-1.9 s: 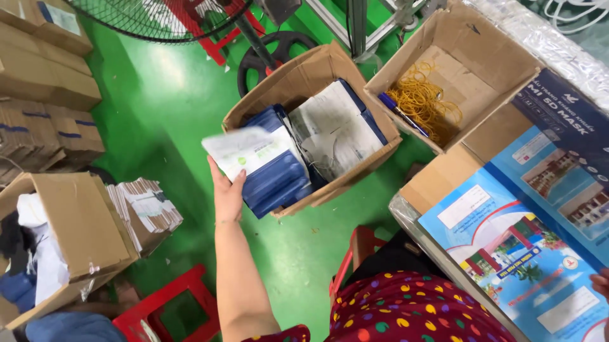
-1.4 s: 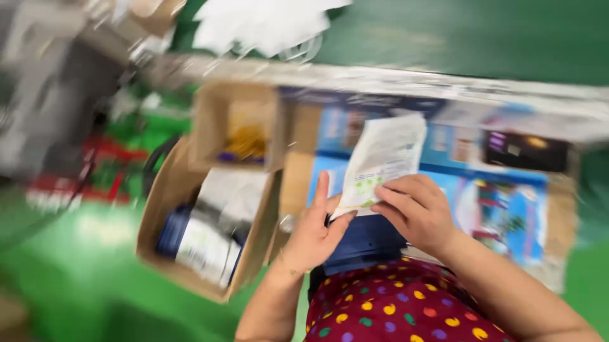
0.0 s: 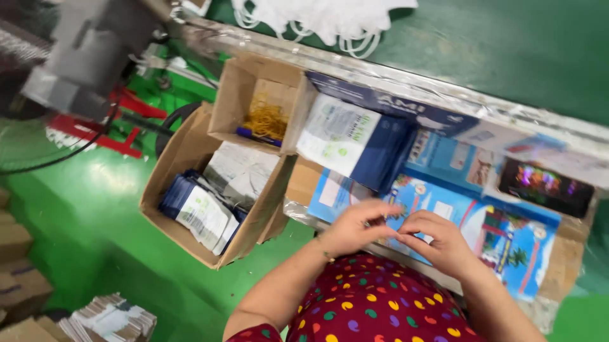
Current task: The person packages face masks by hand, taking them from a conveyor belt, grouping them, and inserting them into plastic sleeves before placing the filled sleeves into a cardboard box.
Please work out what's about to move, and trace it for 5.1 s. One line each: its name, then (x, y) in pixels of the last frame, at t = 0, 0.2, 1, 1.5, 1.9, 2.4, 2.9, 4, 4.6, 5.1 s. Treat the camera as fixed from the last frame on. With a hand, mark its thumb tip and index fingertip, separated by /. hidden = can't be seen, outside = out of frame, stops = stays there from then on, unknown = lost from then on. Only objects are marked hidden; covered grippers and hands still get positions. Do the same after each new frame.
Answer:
bunch of white face masks: (357, 17) (357, 17) outside (407, 28) (449, 184) (444, 208) (447, 210) (400, 224) (437, 197) (412, 230)
blue-and-white plastic sleeve: hidden hidden hidden hidden hidden hidden hidden (372, 146) (382, 182) (383, 227)
left hand: (387, 225)/(392, 206) (383, 222)/(385, 218) (376, 52)/(367, 1) (384, 57)/(389, 41) (420, 208)/(424, 164) (414, 215)/(441, 176) (418, 219)/(442, 181) (388, 177)/(383, 174) (414, 200)/(409, 197) (426, 200)/(425, 200)
right hand: (407, 241)/(406, 233) (401, 230)/(400, 222) (427, 206)/(427, 199) (437, 203)/(438, 194) (450, 204)/(461, 188) (428, 223)/(459, 191) (429, 219)/(437, 198) (410, 229)/(412, 216) (417, 217)/(413, 209) (415, 240)/(402, 227)

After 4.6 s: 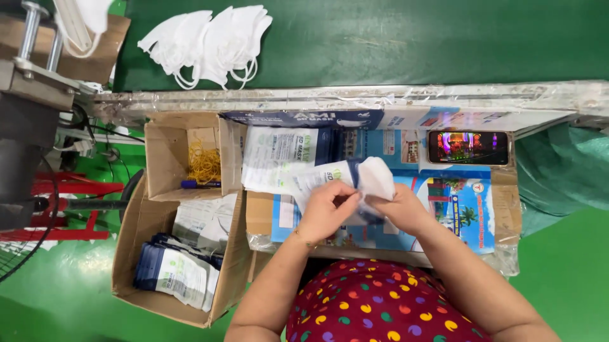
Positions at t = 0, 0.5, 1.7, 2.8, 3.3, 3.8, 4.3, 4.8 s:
bunch of white face masks: (375, 181) (362, 220) hidden hidden hidden hidden hidden hidden
blue-and-white plastic sleeve: (325, 182) (341, 224) (605, 10) hidden hidden hidden hidden hidden
bunch of white face masks: (235, 41) (235, 41) (247, 26) outside (392, 157) (391, 189) (391, 181) (507, 207)
left hand: (353, 192)/(348, 190) (359, 191)/(358, 191) (268, 61)/(235, 17) (244, 40)/(243, 22) (353, 176)/(350, 148) (368, 195)/(380, 167) (372, 193)/(384, 162) (322, 170)/(318, 152)
right hand: (369, 203)/(363, 197) (373, 225)/(359, 217) (456, 161)/(446, 152) (426, 171)/(416, 167) (398, 170)/(425, 132) (377, 203)/(386, 165) (377, 196)/(382, 174) (430, 197)/(422, 188)

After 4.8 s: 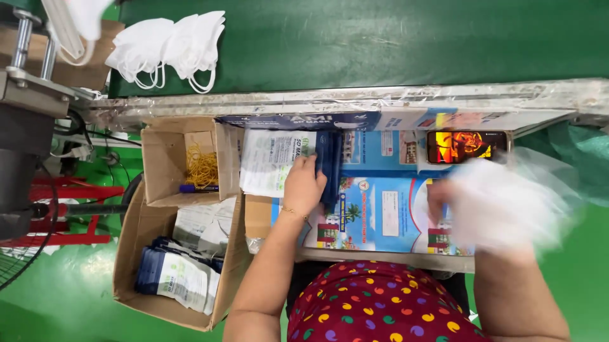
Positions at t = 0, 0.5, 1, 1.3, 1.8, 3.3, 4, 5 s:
bunch of white face masks: (504, 204) (395, 192) (387, 181) (384, 180) hidden hidden hidden hidden
blue-and-white plastic sleeve: (285, 161) (289, 158) (343, 161) (338, 175) (348, 196) outside hidden hidden
bunch of white face masks: (195, 46) (195, 46) (195, 46) (195, 46) (195, 46) (380, 156) (395, 195) (355, 216)
left hand: (320, 171)/(316, 154) (325, 165)/(317, 170) (358, 192)/(352, 192) (359, 188)/(355, 179) (348, 176)/(344, 173) (354, 173)/(354, 146) (372, 205)/(385, 167) (307, 163)/(302, 163)
right hand: (428, 195)/(420, 187) (404, 201)/(401, 189) (380, 178)/(386, 172) (376, 201)/(370, 194) (374, 217)/(368, 194) (398, 173)/(405, 141) (381, 207)/(382, 182) (383, 214)/(381, 202)

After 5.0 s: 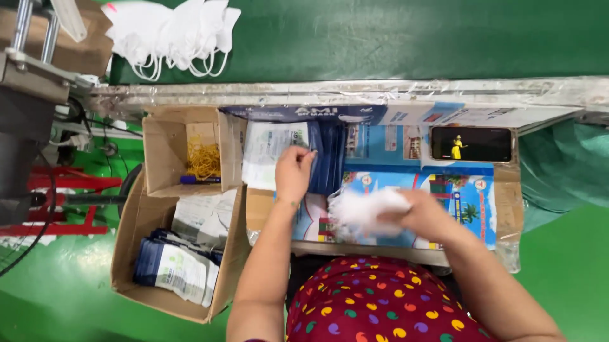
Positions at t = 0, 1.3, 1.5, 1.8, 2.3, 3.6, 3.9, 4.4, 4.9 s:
bunch of white face masks: (366, 211) (380, 198) (375, 193) hidden hidden hidden hidden hidden hidden
blue-and-white plastic sleeve: (284, 154) (346, 204) (337, 201) (349, 193) (360, 216) outside hidden hidden hidden
bunch of white face masks: (202, 31) (202, 31) (202, 31) (202, 31) (202, 31) (393, 177) (393, 181) (397, 197) (426, 160)
left hand: (314, 157)/(309, 157) (358, 181)/(355, 179) (355, 178)/(351, 176) (354, 174)/(351, 173) (368, 192)/(365, 186) (373, 184)/(356, 136) (369, 191)/(384, 171) (375, 193)/(395, 169) (318, 157)/(314, 147)
right hand: (388, 212)/(387, 200) (374, 208)/(367, 197) (374, 213)/(366, 201) (375, 212)/(374, 206) (386, 199)/(384, 197) (403, 187)/(408, 166) (390, 197)/(401, 168) (391, 197)/(388, 182) (422, 178)/(420, 168)

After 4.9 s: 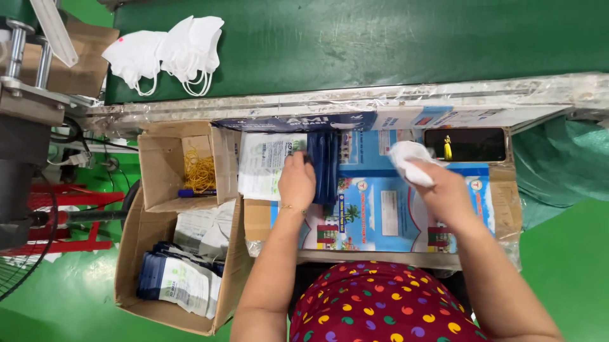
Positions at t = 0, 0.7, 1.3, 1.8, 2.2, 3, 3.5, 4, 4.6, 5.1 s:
bunch of white face masks: (412, 163) (388, 182) (375, 191) hidden hidden hidden hidden hidden hidden hidden
blue-and-white plastic sleeve: (282, 164) (333, 170) (354, 221) (358, 221) (358, 215) (491, 124) outside hidden hidden hidden
bunch of white face masks: (191, 49) (191, 49) (191, 49) (191, 49) (191, 49) (201, 28) (378, 155) (387, 186) (436, 192) (367, 235)
blue-and-white plastic sleeve: hidden hidden hidden hidden hidden hidden hidden hidden (285, 165) (314, 159)
left hand: (309, 165)/(305, 156) (355, 195)/(349, 192) (351, 185)/(348, 183) (359, 195)/(356, 187) (356, 193)/(356, 189) (203, 54)/(197, 36) (360, 181)/(359, 151) (370, 200)/(381, 158) (324, 170)/(320, 154) (341, 175)/(334, 175)
right hand: (412, 180)/(410, 170) (375, 185)/(380, 177) (378, 214)/(369, 202) (377, 210)/(375, 198) (381, 206)/(385, 205) (422, 175)/(414, 170) (397, 174)/(408, 138) (377, 201)/(381, 168) (447, 182)/(447, 182) (377, 224)/(371, 214)

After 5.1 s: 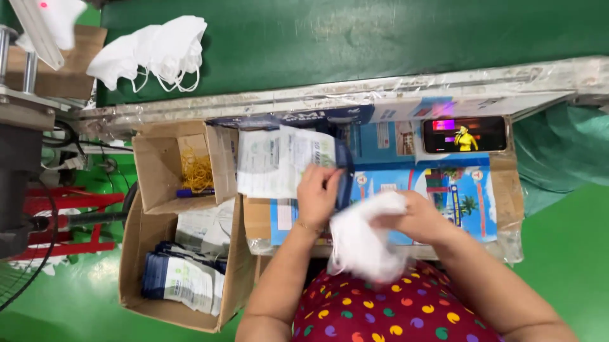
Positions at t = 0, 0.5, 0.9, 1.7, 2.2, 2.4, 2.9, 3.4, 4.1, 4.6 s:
bunch of white face masks: (367, 236) (375, 183) (369, 207) hidden hidden hidden hidden hidden hidden hidden
blue-and-white plastic sleeve: (312, 160) (324, 172) (342, 214) (346, 217) (349, 214) (355, 187) (460, 112) outside hidden hidden
bunch of white face masks: (177, 49) (177, 49) (177, 49) (177, 49) (177, 49) (177, 49) (180, 31) (361, 150) (377, 188) (437, 193)
left hand: (340, 175)/(333, 175) (355, 195)/(349, 195) (350, 194)/(348, 188) (343, 204)/(339, 197) (342, 199)/(339, 195) (322, 176)/(318, 165) (191, 57)/(175, 42) (339, 165)/(345, 148) (366, 199)/(376, 159) (324, 175)/(320, 156)
right hand: (377, 224)/(371, 214) (371, 191)/(374, 185) (369, 217)/(359, 205) (364, 211)/(363, 197) (371, 200)/(376, 199) (405, 177)/(402, 170) (407, 165)/(405, 161) (407, 157)/(395, 129) (367, 205)/(377, 165) (428, 184)/(427, 179)

